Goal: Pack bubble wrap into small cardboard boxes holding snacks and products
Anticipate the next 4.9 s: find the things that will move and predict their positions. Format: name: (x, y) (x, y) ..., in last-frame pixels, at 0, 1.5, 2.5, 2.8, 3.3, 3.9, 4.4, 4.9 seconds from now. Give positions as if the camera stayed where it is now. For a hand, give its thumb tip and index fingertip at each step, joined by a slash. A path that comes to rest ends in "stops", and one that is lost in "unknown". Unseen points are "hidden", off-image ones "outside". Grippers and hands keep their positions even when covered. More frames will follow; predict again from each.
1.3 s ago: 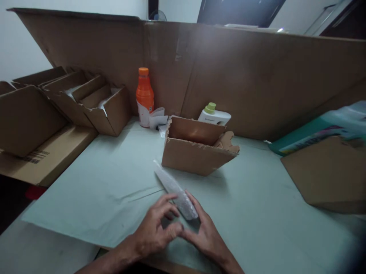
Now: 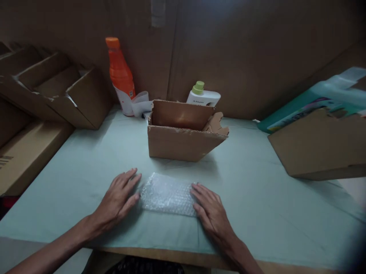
short bubble wrap sheet: (169, 195) (172, 185) (168, 200) (166, 226) (159, 222) (154, 206) (157, 212) (159, 203)
left hand: (138, 194)/(145, 176) (155, 154)/(145, 130) (140, 190)/(141, 188) (150, 185)/(156, 173) (140, 260)/(157, 237) (140, 219)/(138, 194) (148, 222)/(150, 197) (154, 196)/(156, 184)
right hand: (190, 202)/(184, 189) (207, 163)/(212, 150) (193, 200)/(192, 196) (179, 256)/(181, 228) (185, 249)/(174, 227) (165, 229)/(156, 221) (171, 230)/(158, 218) (167, 217)/(161, 202)

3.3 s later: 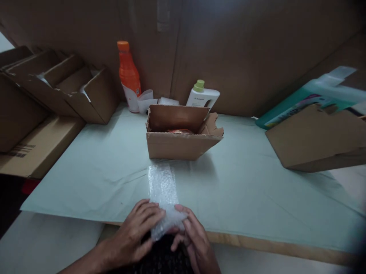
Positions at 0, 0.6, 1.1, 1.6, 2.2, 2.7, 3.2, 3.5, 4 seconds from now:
short bubble wrap sheet: (164, 199) (160, 188) (163, 192) (164, 186) (171, 203) (175, 202) (218, 86) (172, 109) (167, 118)
left hand: (149, 230)/(163, 210) (147, 199)/(146, 178) (154, 201)/(156, 180) (159, 181)/(160, 172) (167, 212)/(174, 205) (175, 211)/(167, 215) (154, 138)/(161, 134) (154, 145)/(164, 140) (155, 139)/(155, 125)
right hand: (187, 221)/(177, 207) (170, 208)/(161, 202) (175, 209)/(163, 199) (171, 199)/(166, 186) (175, 214)/(173, 186) unknown

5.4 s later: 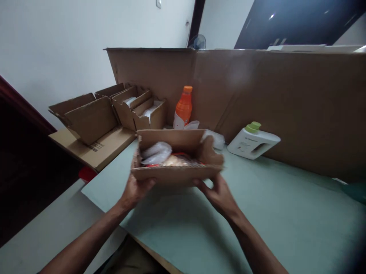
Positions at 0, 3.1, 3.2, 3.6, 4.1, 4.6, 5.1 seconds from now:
cardboard box with white carton: hidden outside outside (294, 235) (233, 210) (236, 199) (237, 198)
left hand: (156, 176)/(145, 154) (205, 270)/(221, 266) (205, 269)/(222, 265) (209, 229)/(198, 191) (200, 217)/(191, 189) (193, 205)/(193, 191) unknown
right hand: (193, 177)/(196, 166) outside outside outside (259, 243)/(259, 230) (278, 234)/(270, 227) (222, 145)/(220, 142)

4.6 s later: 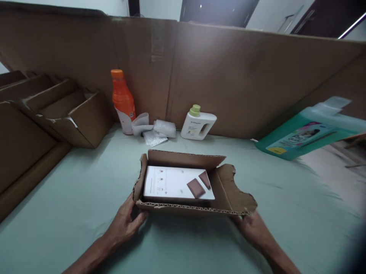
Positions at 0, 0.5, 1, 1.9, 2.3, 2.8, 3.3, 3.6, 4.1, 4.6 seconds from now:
cardboard box with white carton: (186, 186) (185, 186) (185, 185) (180, 188) (180, 188) (180, 188) (180, 188) (181, 188) (177, 160) (176, 157)
long bubble wrap strip: (165, 129) (164, 128) (166, 153) (174, 244) (180, 260) (169, 261) (171, 256) (171, 257) (171, 257) outside
right hand: (220, 205)/(215, 199) (171, 132)/(169, 129) unknown

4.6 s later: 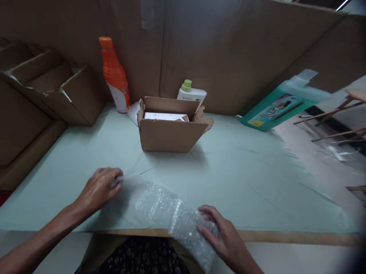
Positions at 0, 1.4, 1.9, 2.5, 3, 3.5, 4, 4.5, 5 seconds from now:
long bubble wrap strip: (169, 213) (155, 207) (160, 203) (157, 203) (156, 192) (155, 189) (163, 204) (203, 113) (195, 117)
left hand: (121, 180)/(123, 181) (147, 218)/(149, 201) (149, 211)/(152, 190) (150, 226)/(149, 197) (150, 212)/(153, 196) (147, 198)/(146, 183) (157, 198)/(154, 194) (149, 127)/(157, 120) (149, 127)/(159, 119)
right hand: (199, 223)/(196, 211) (172, 240)/(174, 207) (164, 238)/(160, 223) (170, 235)/(160, 225) (164, 220)/(158, 213) (162, 204)/(157, 197) (172, 206)/(168, 195) (209, 112)/(208, 110) (194, 117)/(192, 116)

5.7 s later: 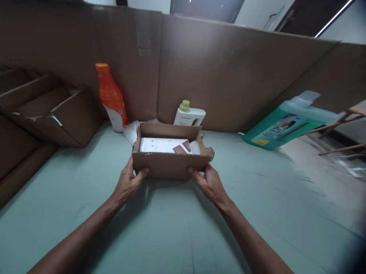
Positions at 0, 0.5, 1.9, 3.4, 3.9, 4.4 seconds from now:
cardboard box with white carton: (170, 154) (173, 163) (21, 163) stops
folded bubble wrap piece: hidden hidden hidden outside (49, 99) hidden
small bubble wrap sheet: hidden (148, 123) (148, 123) (148, 123) (154, 123) (140, 143)
left hand: (146, 168)/(143, 157) (126, 190)/(122, 169) (12, 208)/outside outside (67, 88)/(69, 98) (59, 83)/(56, 97)

